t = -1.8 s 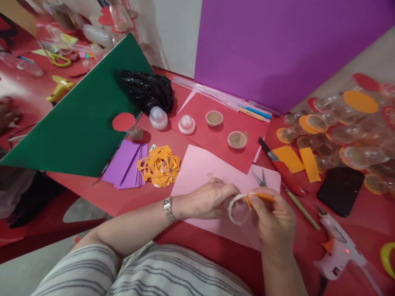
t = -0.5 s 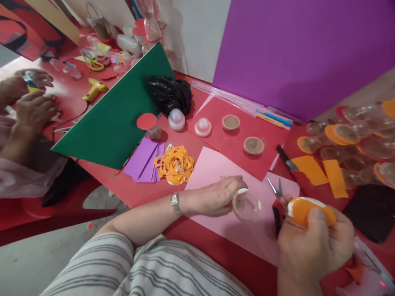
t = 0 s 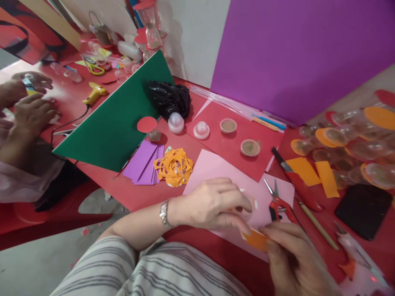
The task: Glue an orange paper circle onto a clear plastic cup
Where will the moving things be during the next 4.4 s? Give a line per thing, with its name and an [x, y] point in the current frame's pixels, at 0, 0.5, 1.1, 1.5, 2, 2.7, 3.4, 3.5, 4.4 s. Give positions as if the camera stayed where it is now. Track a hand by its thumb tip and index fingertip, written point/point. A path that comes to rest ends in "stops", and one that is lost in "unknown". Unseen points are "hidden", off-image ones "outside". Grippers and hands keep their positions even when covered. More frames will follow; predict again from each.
orange paper circle: [257, 240] [246, 243] [246, 221] [255, 228] [246, 215] [252, 234] [249, 237] [249, 237] [210, 228]
left hand: [256, 230]/[246, 214] [257, 236]/[245, 243] [253, 200]/[244, 206] [261, 228]/[249, 221] [259, 204]/[242, 206] [263, 238]/[247, 234] [262, 245]/[246, 228] [259, 241]/[247, 226] [218, 226]/[212, 227]
right hand: [265, 237]/[260, 235] [258, 237]/[250, 242] [256, 229]/[259, 235] [254, 222]/[256, 230] [250, 235]/[243, 238] [252, 231]/[249, 240] [248, 230]/[244, 229] [248, 229]/[245, 230] [214, 240]/[217, 217]

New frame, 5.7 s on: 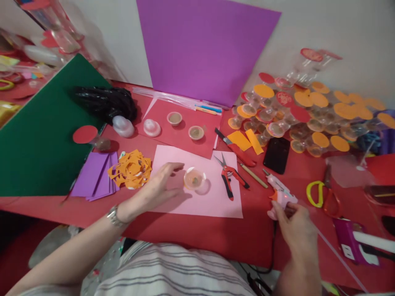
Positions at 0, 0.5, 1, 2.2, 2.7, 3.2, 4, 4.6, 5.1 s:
clear plastic cup: [195, 179] [198, 179] [186, 168] [169, 160] [172, 161] [177, 166] [175, 165] [180, 171] [177, 170]
pink hot glue gun: [281, 196] [284, 200] [296, 192] hidden hidden [217, 172] [218, 174] stops
left hand: [182, 188]/[183, 167] [203, 187]/[203, 177] [196, 171]/[195, 168] [179, 160]/[182, 158] [179, 162]/[181, 161] [189, 170]/[187, 166] [187, 170]/[187, 166] [190, 180]/[189, 173] [192, 178]/[183, 167]
right hand: [275, 201]/[287, 208] [286, 202]/[291, 209] [290, 203]/[289, 195] unknown

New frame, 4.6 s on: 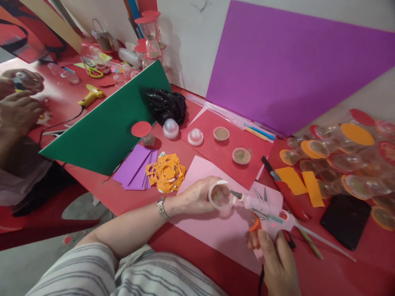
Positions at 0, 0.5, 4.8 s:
left hand: [225, 206]/[226, 198] [228, 204]/[221, 188] [232, 214]/[228, 195]

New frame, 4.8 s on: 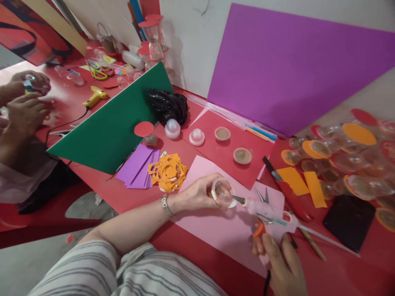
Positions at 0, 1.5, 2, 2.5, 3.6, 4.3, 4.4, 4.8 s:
left hand: [233, 212]/[229, 194] [233, 203]/[233, 188] [234, 216]/[228, 195] [233, 206]/[224, 191] [233, 200]/[232, 185] [231, 203]/[222, 187] [232, 207]/[223, 190] [231, 215]/[224, 196]

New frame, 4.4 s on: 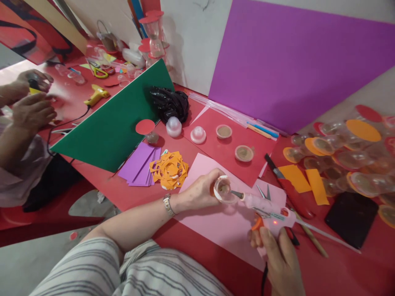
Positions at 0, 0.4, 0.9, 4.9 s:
left hand: [234, 203]/[225, 187] [233, 212]/[226, 193] [234, 202]/[227, 187] [235, 203]/[235, 185]

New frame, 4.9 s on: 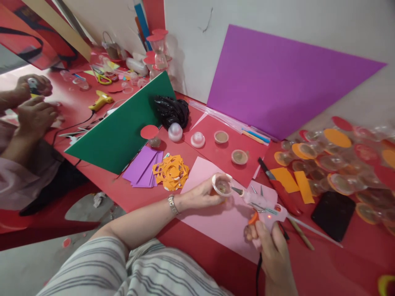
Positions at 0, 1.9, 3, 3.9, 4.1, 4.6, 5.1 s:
clear plastic cup: [222, 185] [222, 194] [223, 192] [224, 187] [226, 192] [229, 197] [229, 199]
pink hot glue gun: [267, 209] [273, 234] [265, 231] [295, 245] [343, 270] [358, 286] [349, 267]
left hand: [232, 201]/[232, 185] [231, 204]/[228, 195] [231, 202]/[224, 191] [227, 196]/[228, 187] [230, 201]/[230, 190] [232, 207]/[230, 195] [235, 209]/[234, 196]
right hand: [256, 221]/[264, 236] [255, 237]/[259, 251] [251, 235]/[256, 250] [271, 240]/[272, 255] [309, 257]/[309, 267] [331, 276]/[322, 283] [312, 252]/[311, 245]

